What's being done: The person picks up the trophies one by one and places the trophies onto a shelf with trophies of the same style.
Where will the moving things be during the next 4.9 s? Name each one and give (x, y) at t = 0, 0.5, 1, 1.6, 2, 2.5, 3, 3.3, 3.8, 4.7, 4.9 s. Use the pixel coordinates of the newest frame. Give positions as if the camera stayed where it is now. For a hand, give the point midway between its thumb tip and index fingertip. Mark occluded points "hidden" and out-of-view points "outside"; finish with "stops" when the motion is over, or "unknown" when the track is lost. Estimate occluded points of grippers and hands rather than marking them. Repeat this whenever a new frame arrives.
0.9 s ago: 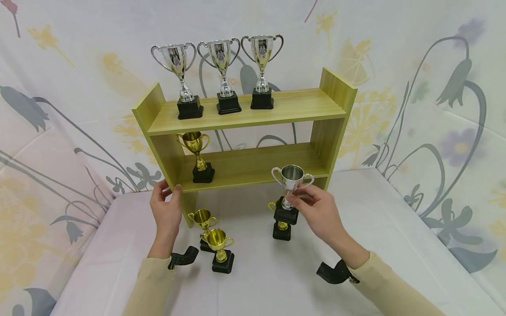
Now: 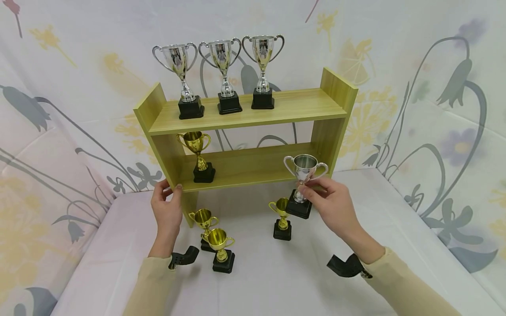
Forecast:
silver trophy with black base: (303, 184) (310, 178) (319, 172) (332, 161) (343, 152) (353, 144) (367, 123) (369, 115) (367, 106) (358, 81) (356, 77)
right hand: (302, 188) (310, 182) (316, 177) (329, 165) (342, 154) (350, 146) (363, 127) (364, 118) (362, 107) (357, 78) (354, 75)

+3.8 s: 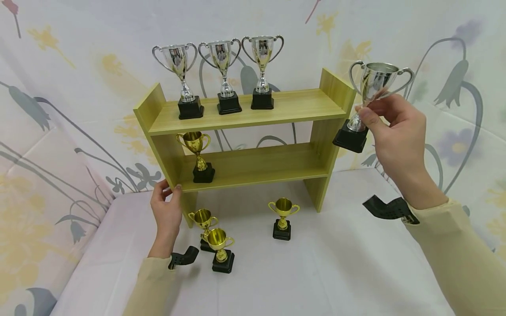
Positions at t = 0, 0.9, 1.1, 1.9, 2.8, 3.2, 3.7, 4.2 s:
silver trophy with black base: (365, 106) (357, 81) (355, 78) (336, 69) (319, 66) (314, 63) (311, 64) (308, 69)
right hand: (361, 107) (356, 79) (353, 76) (334, 68) (320, 63) (313, 60) (310, 62) (307, 66)

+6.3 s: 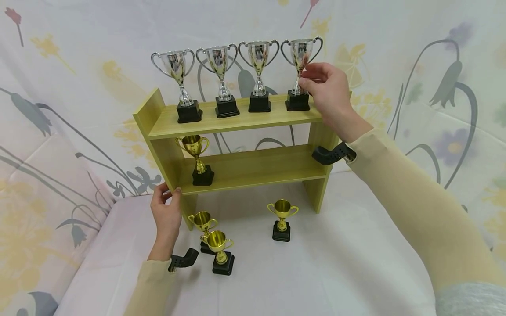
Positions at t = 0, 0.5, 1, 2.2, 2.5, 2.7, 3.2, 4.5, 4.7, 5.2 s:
right hand: (302, 75) (306, 79) (309, 84) (315, 122) (316, 134) (316, 142) (313, 167) (308, 209) (304, 213) (298, 219)

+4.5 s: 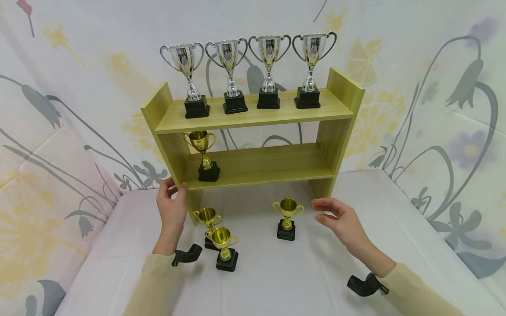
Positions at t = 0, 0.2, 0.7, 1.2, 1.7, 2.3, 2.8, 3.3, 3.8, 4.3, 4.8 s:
right hand: (314, 209) (310, 213) (304, 218) (297, 220) (292, 220) stops

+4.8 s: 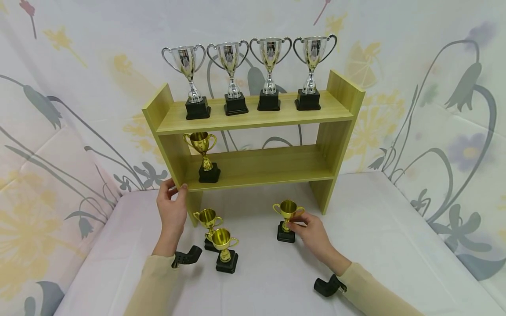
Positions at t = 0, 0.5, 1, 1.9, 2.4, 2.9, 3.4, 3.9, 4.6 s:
small gold trophy with black base: (287, 220) (288, 219) (289, 217) (290, 210) (290, 204) (287, 202) (285, 198) (283, 196) (277, 186)
right hand: (288, 222) (290, 221) (290, 219) (291, 212) (292, 206) (288, 203) (287, 201) (285, 199) (279, 189)

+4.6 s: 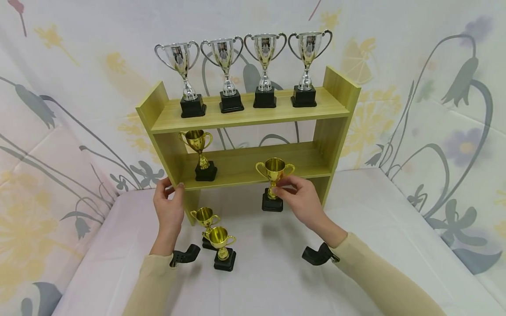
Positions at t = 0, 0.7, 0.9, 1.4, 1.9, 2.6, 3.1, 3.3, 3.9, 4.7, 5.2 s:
small gold trophy with black base: (274, 183) (267, 180) (264, 178) (259, 173) (251, 167) (243, 162) (240, 158) (240, 156) (236, 154) (233, 151) (233, 151)
right hand: (276, 187) (269, 183) (267, 181) (260, 177) (253, 171) (245, 164) (242, 160) (242, 158) (239, 154) (237, 149) (237, 150)

